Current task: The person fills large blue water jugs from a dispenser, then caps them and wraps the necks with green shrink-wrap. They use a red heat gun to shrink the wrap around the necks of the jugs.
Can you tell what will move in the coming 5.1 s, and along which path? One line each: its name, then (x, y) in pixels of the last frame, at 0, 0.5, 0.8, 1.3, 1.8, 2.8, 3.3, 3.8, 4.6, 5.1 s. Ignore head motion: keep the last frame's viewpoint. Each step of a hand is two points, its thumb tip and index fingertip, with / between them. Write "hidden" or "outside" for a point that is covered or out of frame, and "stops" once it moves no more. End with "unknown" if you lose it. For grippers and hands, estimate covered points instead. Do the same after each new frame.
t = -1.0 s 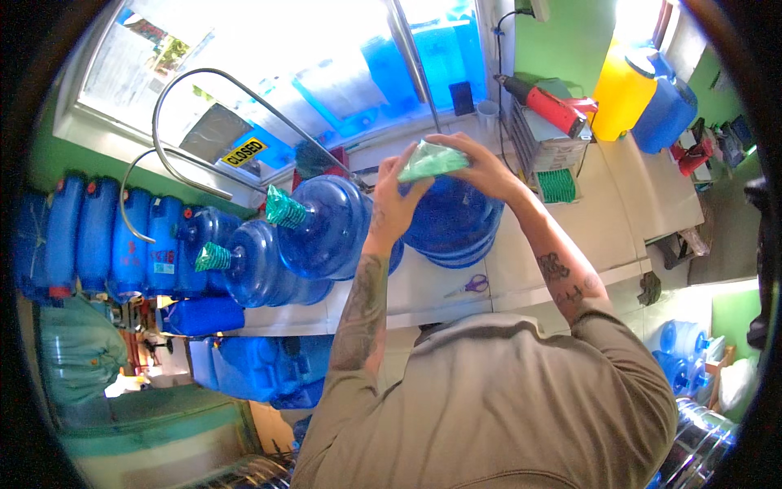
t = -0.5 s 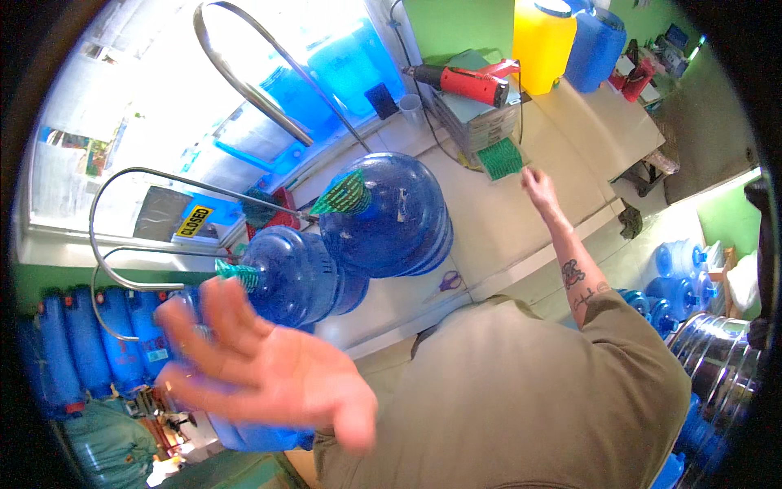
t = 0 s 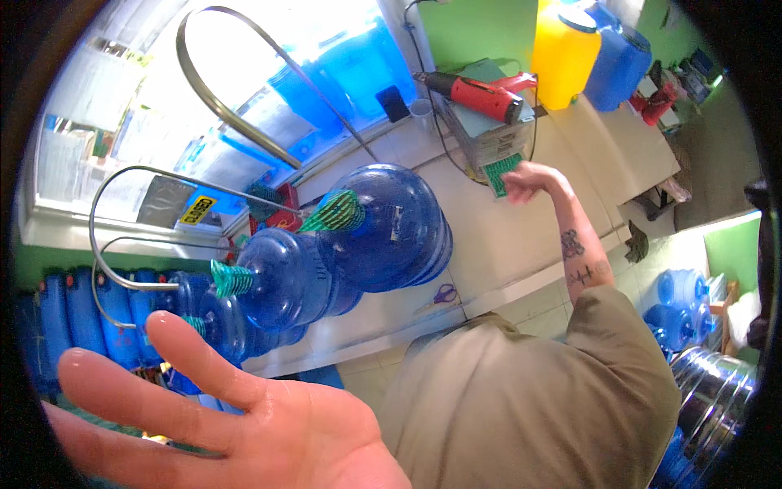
red heat gun: (481, 97) (481, 97) (477, 98) (475, 135) (372, 317) (252, 375) (297, 356) (420, 281) (436, 263) (472, 256)
right hand: (503, 183)/(508, 194) (523, 154)/(518, 153) (514, 93)/(502, 77) (508, 165)/(502, 150) (539, 252)/(516, 228) (460, 330)/(471, 288) (478, 318)/(484, 273) (502, 296)/(495, 264) (531, 263)/(512, 231) (537, 265)/(517, 232)

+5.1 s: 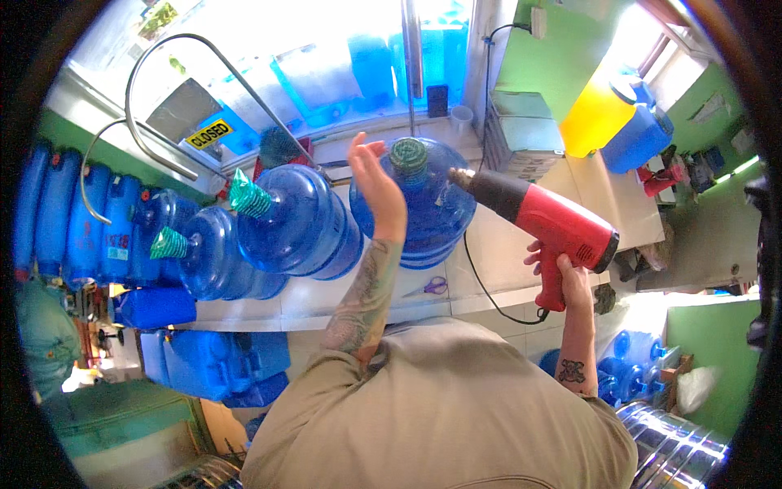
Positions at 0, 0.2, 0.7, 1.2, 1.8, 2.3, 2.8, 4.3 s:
red heat gun: (550, 216) (559, 223) (538, 174) (546, 181) (545, 196) (442, 222) (330, 219) (344, 247)
left hand: (362, 144)/(371, 132) (403, 121)/(432, 133) (366, 166)/(374, 152) (382, 148)/(396, 137) (392, 169)/(387, 149) (266, 198)/(235, 184) (271, 198)/(261, 174) (242, 212)/(237, 189)
right hand: (563, 257)/(542, 233) (574, 258)/(550, 234) (567, 194)/(539, 198) (572, 204)/(539, 207) (572, 223)/(539, 219) (470, 265)/(444, 248) (340, 264)/(349, 243) (342, 292)/(359, 263)

